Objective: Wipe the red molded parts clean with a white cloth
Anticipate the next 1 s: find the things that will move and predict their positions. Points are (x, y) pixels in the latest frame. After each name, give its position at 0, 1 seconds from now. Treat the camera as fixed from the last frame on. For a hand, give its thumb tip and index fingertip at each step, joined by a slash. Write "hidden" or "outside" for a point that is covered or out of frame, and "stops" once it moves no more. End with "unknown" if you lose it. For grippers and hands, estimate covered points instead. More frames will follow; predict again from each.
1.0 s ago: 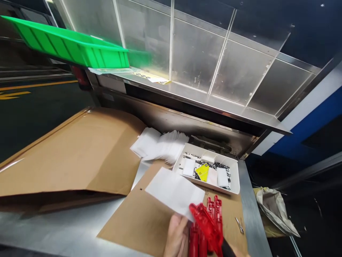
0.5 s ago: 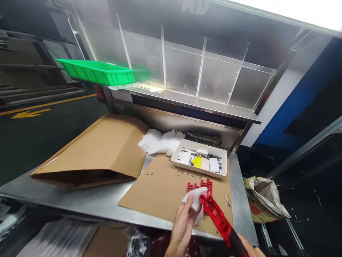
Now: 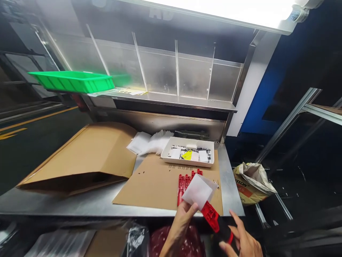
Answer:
red and black molded handle: (218, 224) (208, 249)
white foam sleeve: (198, 192) (203, 228)
left hand: (197, 203)/(199, 193) (203, 228)/(210, 225)
right hand: (225, 238)/(230, 212) (213, 250)/(218, 219)

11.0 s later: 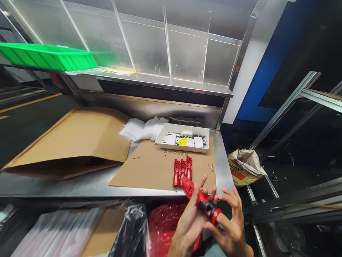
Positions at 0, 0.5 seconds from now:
red and black molded handle: (201, 201) (201, 194)
right hand: (209, 222)/(209, 218) (212, 213)/(213, 205)

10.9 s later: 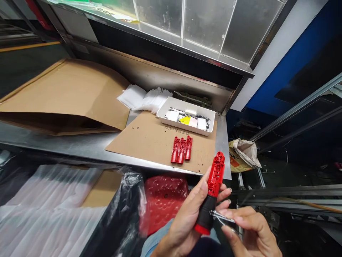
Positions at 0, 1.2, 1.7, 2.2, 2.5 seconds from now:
red and black molded handle: (212, 193) hidden hidden (184, 182) (191, 187)
metal nail clipper: (223, 218) (200, 145) stops
folded white cloth: (201, 124) (201, 124) (198, 117) (188, 163) (199, 167)
right hand: (225, 230)/(235, 227) (201, 135)/(204, 133) (196, 114)/(197, 116) (190, 170)/(183, 153) (198, 179)/(188, 164)

